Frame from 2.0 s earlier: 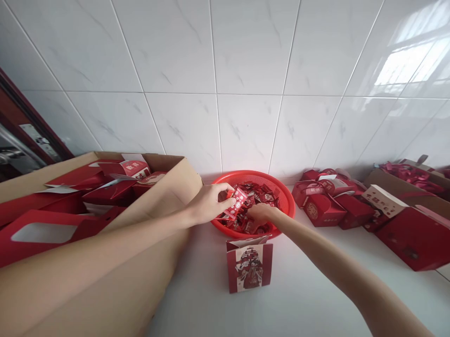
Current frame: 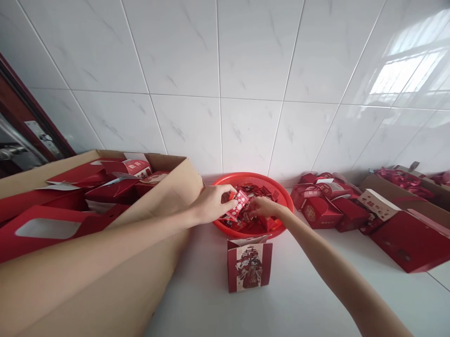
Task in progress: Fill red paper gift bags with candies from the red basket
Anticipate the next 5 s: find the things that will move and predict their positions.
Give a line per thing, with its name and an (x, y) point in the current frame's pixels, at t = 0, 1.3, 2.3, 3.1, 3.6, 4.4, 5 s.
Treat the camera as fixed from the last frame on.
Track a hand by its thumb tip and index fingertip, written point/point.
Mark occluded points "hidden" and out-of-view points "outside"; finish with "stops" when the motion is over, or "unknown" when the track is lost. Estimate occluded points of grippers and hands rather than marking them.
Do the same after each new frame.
handful of red wrapped candies: (238, 202) (238, 204) (238, 201) (255, 202) (266, 205) (276, 211) (262, 230)
left hand: (238, 200)/(236, 199) (239, 203)/(236, 203) (239, 198)/(237, 198) (254, 204)/(253, 197) (252, 218)/(240, 219) (250, 236)/(256, 241) (247, 261)/(258, 241)
right hand: (250, 217)/(253, 217) (254, 216)/(244, 216) (263, 191)/(259, 190) (255, 207)/(254, 205) (269, 198)/(273, 203) (284, 206)/(278, 204) (259, 226)/(271, 229)

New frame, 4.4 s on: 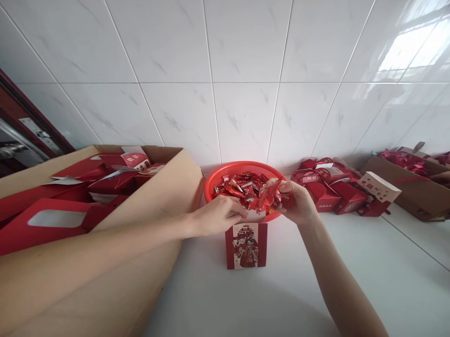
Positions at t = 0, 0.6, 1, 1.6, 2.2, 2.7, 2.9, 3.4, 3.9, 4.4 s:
red gift bag with wedding couple picture: (247, 243) (252, 249) (252, 250) (252, 251) (253, 249) (253, 250) (254, 248) (256, 230) (259, 226) (258, 227)
handful of red wrapped candies: (270, 196) (257, 213) (256, 218) (253, 230) hidden hidden hidden hidden hidden hidden
left hand: (246, 220)/(252, 224) (244, 242)/(254, 224) (241, 244)/(252, 222) (243, 243)/(250, 225) (244, 243)/(253, 222) (245, 242)/(254, 220) (252, 239)/(254, 223) (244, 204)/(255, 197) (251, 201)/(253, 182) (249, 195)/(252, 188)
right hand: (278, 191)/(273, 189) (253, 210)/(265, 212) (255, 221)/(259, 226) (251, 229)/(258, 233) (265, 217)/(261, 216) (260, 207)/(258, 210) (263, 208)/(262, 198) (265, 215)/(257, 203) (271, 198)/(265, 197) (272, 198)/(265, 187)

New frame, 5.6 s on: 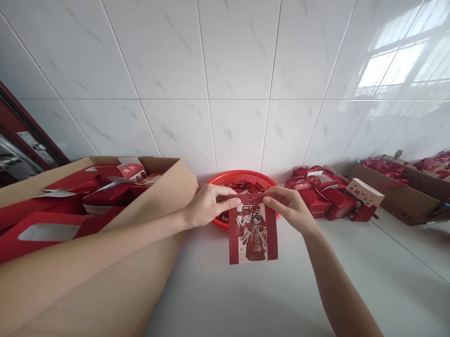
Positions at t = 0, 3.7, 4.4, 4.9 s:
red gift bag with wedding couple picture: (253, 230) (394, 224) stops
small red gift box with rope handles: hidden hidden (270, 263) (251, 260)
right hand: (263, 198)/(260, 202) (294, 228)/(293, 231) (296, 225)/(286, 226) (256, 256)/(256, 233)

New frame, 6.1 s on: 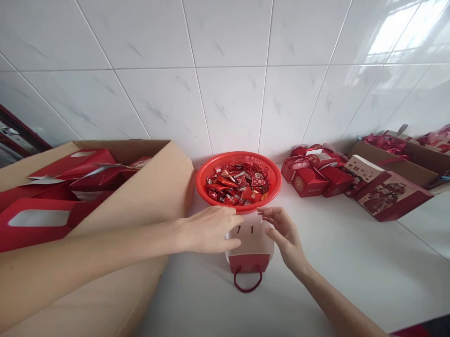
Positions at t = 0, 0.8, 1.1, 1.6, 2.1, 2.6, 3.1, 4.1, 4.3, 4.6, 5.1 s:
red and white candy packet: hidden hidden hidden hidden hidden (243, 170) (238, 180) (236, 176) (235, 174) (236, 182) (237, 183)
left hand: (240, 242)/(233, 238) (244, 277)/(237, 225) (244, 277)/(236, 234) (243, 250)/(233, 243) (236, 223)/(227, 228) (225, 177)/(225, 166) (232, 176)/(235, 175) (240, 186)/(243, 177) (234, 174)/(236, 172) (235, 180)/(236, 182) (237, 188)/(236, 188)
right hand: (266, 228)/(262, 218) (269, 227)/(261, 222) (260, 192)/(258, 193) (243, 192)/(232, 180) (240, 191)/(238, 184) (243, 170)/(238, 178) (238, 176)/(232, 174) (245, 168)/(245, 180) (241, 180)/(241, 182) (238, 178)/(233, 178) (237, 181)/(237, 180)

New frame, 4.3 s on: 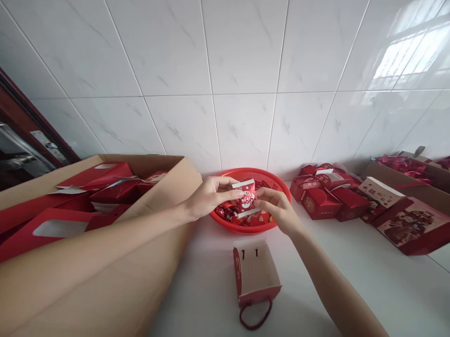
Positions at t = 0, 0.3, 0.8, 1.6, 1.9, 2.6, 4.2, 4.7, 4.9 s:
red and white candy packet: (246, 194) (247, 202) (248, 204) (247, 209) (250, 200) (246, 201) (240, 198) (236, 189) (235, 188)
left hand: (246, 194)/(247, 191) (247, 201)/(247, 202) (248, 209)/(247, 207) (249, 204)/(249, 213) (249, 203)/(251, 199) (250, 203)/(252, 195) (241, 201)/(243, 196) (238, 191)/(238, 188) (237, 189)/(236, 187)
right hand: (252, 201)/(252, 203) (250, 199)/(244, 198) (249, 202)/(248, 200) (255, 199)/(257, 205) (259, 193)/(260, 198) (258, 191)/(256, 196) unknown

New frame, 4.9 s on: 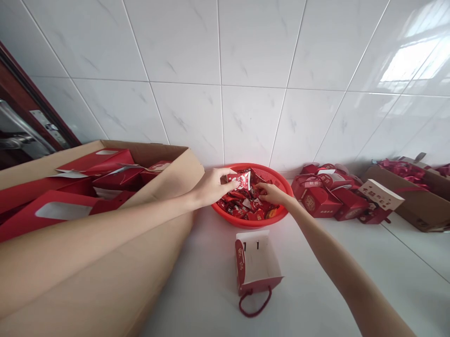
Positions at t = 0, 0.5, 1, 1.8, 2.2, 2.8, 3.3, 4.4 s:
red and white candy packet: (240, 182) (240, 184) (240, 186) (241, 189) (241, 189) (239, 191) stops
small red wrapped candy: hidden hidden hidden hidden hidden (257, 182) (247, 189) (266, 169)
left hand: (242, 182)/(241, 181) (243, 185)/(242, 183) (242, 187)/(240, 183) (243, 189)/(241, 184) (243, 190)/(243, 184) (240, 191)/(244, 181) (244, 188)/(242, 198) (242, 187)/(238, 196)
right hand: (262, 196)/(253, 187) (265, 199)/(255, 188) (264, 204)/(252, 195) (263, 207)/(252, 202) (261, 207)/(258, 209) (260, 180)/(257, 180) (248, 186)/(248, 186) (263, 172)/(259, 170)

